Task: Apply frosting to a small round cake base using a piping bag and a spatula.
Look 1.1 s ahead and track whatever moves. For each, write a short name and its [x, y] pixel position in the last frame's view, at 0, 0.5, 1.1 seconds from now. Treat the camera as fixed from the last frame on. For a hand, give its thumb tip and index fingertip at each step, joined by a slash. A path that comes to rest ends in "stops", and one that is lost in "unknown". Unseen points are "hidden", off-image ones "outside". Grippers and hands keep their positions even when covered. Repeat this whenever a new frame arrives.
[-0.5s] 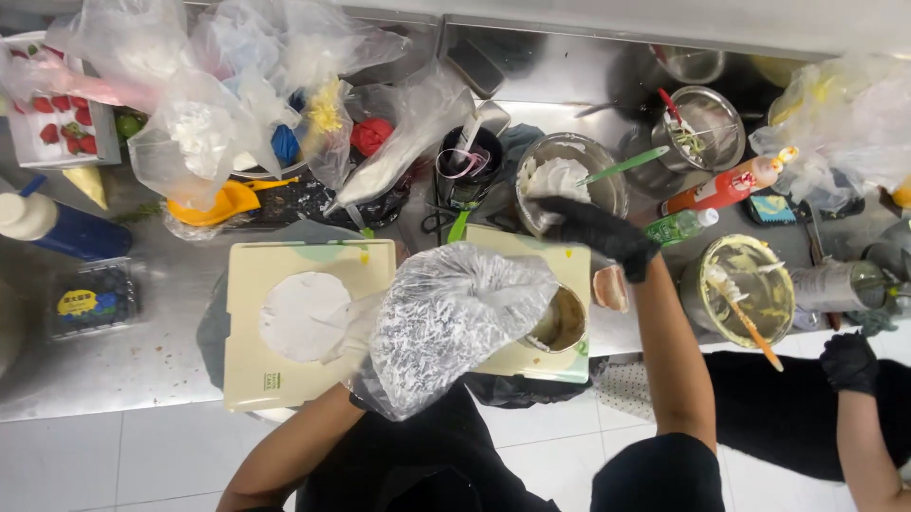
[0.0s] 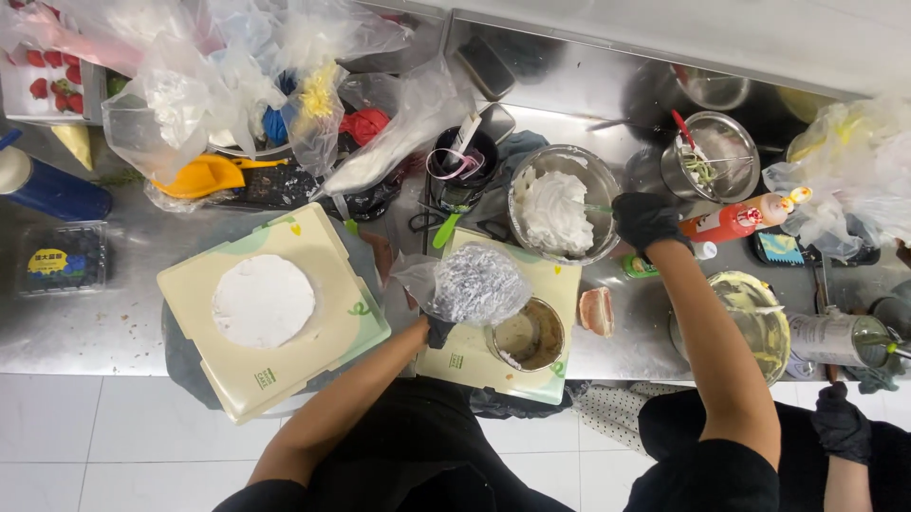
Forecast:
clear plastic piping bag: [470, 286] [461, 268] [465, 285]
green-handled spatula: [599, 209] [562, 239] [554, 288]
left hand: [358, 225]/[389, 217] [364, 229]/[398, 221] [477, 262]/[516, 248]
right hand: [616, 212]/[621, 211] [571, 251]/[577, 254] [570, 346]/[577, 311]

